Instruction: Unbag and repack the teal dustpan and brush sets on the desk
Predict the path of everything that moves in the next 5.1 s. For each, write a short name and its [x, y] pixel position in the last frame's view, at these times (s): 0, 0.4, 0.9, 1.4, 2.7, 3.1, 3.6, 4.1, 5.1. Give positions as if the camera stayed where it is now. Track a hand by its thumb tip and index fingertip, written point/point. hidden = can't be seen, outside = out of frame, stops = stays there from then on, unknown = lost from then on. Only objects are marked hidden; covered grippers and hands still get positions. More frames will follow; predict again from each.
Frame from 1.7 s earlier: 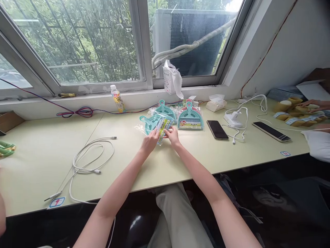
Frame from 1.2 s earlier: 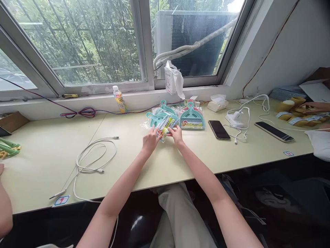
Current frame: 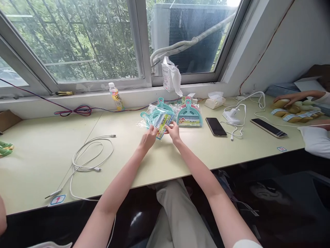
bagged teal dustpan and brush set: [157, 122] [158, 120] [163, 121] [162, 121] [152, 124] [156, 126] [155, 124] [158, 121] [141, 123]
left hand: [154, 133]/[157, 129] [155, 131]/[156, 125] [153, 126]/[141, 119] [160, 129]/[163, 127] [145, 130]/[147, 126] [150, 134]/[152, 131] [150, 132]/[151, 127] [151, 129]/[143, 118] [142, 132]/[148, 128]
right hand: [163, 124]/[168, 124] [163, 123]/[168, 123] [167, 125]/[171, 124] [167, 125]/[171, 125] [169, 124]/[166, 124] [168, 121]/[168, 123] [166, 126]/[166, 122] [168, 125]/[169, 124] [178, 117]/[177, 118]

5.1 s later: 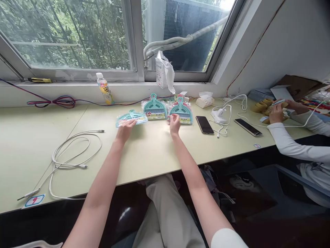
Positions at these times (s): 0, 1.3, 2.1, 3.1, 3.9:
bagged teal dustpan and brush set: [131, 118] [118, 119] stops
teal dustpan: [181, 113] [151, 119] [146, 121] [152, 116] hidden
small teal brush: [181, 112] [151, 119] [146, 121] [154, 116] hidden
colorful paper label card: [183, 120] [153, 128] [153, 125] [160, 122] [174, 131]
clear plastic bag: [181, 112] [150, 118] [143, 119] [102, 116] [103, 121]
left hand: [132, 128]/[139, 124] [142, 121]/[142, 116] [134, 118]/[139, 118] [105, 122]/[90, 122] unknown
right hand: [170, 115]/[169, 115] [164, 118]/[162, 116] [155, 121]/[158, 121] [160, 120]/[164, 118] [170, 127]/[172, 120]

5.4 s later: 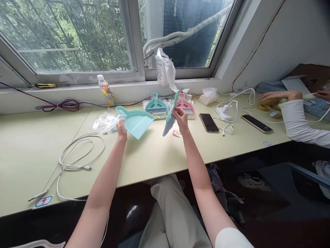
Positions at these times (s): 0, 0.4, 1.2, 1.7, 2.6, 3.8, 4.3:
teal dustpan: hidden [148, 133] [147, 136] [158, 137] [156, 136] [145, 125] [145, 124]
small teal brush: [171, 117] [162, 129] [167, 132] [158, 139] [156, 138] [147, 127] [146, 125]
right hand: [171, 110]/[171, 111] [163, 121]/[165, 123] [167, 124]/[168, 126] [154, 132]/[155, 132] [151, 129]/[153, 130] [177, 126]/[176, 122] [173, 127]/[172, 122]

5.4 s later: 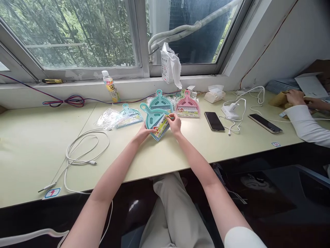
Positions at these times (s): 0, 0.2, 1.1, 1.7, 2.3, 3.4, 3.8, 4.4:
teal dustpan: [155, 123] [154, 121] [156, 117] [152, 122] [153, 119] [153, 118] [155, 117] [155, 114]
small teal brush: [156, 123] [155, 121] [156, 117] [153, 122] [154, 119] [153, 118] [155, 117] [156, 114]
colorful paper label card: [161, 127] [161, 125] [160, 119] [158, 124] [158, 120] [158, 120] [159, 119] [160, 118]
clear plastic bag: [110, 118] [110, 118] [107, 118] [124, 113] [129, 106] [134, 103] [146, 105] [153, 111]
left hand: [157, 130]/[154, 117] [156, 129]/[152, 117] [126, 121]/[129, 119] [131, 123]/[131, 118] [131, 118]/[134, 114] [139, 117]/[134, 110] [145, 119]/[149, 116] [154, 124]/[153, 118]
right hand: [166, 117]/[167, 117] [167, 117]/[169, 115] [164, 120]/[164, 118] [161, 123]/[161, 121] [161, 122]/[161, 120] [161, 120]/[161, 118] stops

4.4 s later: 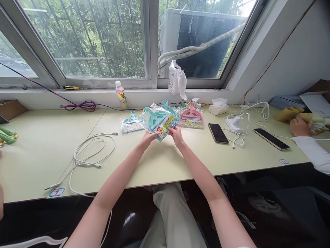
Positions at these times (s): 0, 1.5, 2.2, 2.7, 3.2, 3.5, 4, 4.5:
colorful paper label card: [166, 127] [166, 126] [159, 132] [160, 124] [158, 128] [159, 127] [160, 129] [163, 132]
clear plastic bag: [160, 119] [163, 119] [157, 126] [159, 119] [156, 122] [157, 122] [157, 123] [160, 125]
right hand: [167, 127]/[168, 126] [169, 125]/[172, 124] [162, 128]/[163, 130] [165, 121]/[164, 124] [164, 123]/[163, 125] [163, 125]/[164, 125] [164, 127]/[165, 126] [172, 125]/[170, 127]

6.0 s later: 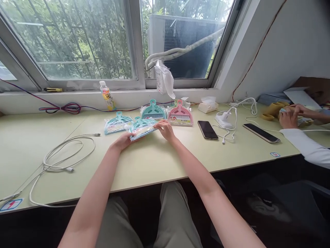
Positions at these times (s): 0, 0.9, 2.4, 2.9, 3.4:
teal dustpan: [142, 128] [148, 124] [122, 123] stops
small teal brush: [142, 127] [148, 124] [122, 123] [120, 122] [120, 121]
colorful paper label card: [144, 132] [150, 130] [123, 129] stops
clear plastic bag: [142, 128] [148, 124] [122, 123] stops
left hand: [135, 135]/[138, 131] [143, 138]/[132, 121] [108, 133]/[108, 129] [115, 127]/[105, 123] [118, 130]/[122, 128]
right hand: [154, 126]/[152, 128] [156, 128]/[158, 126] [132, 126]/[133, 122] [130, 124]/[130, 123] [152, 125]/[152, 116]

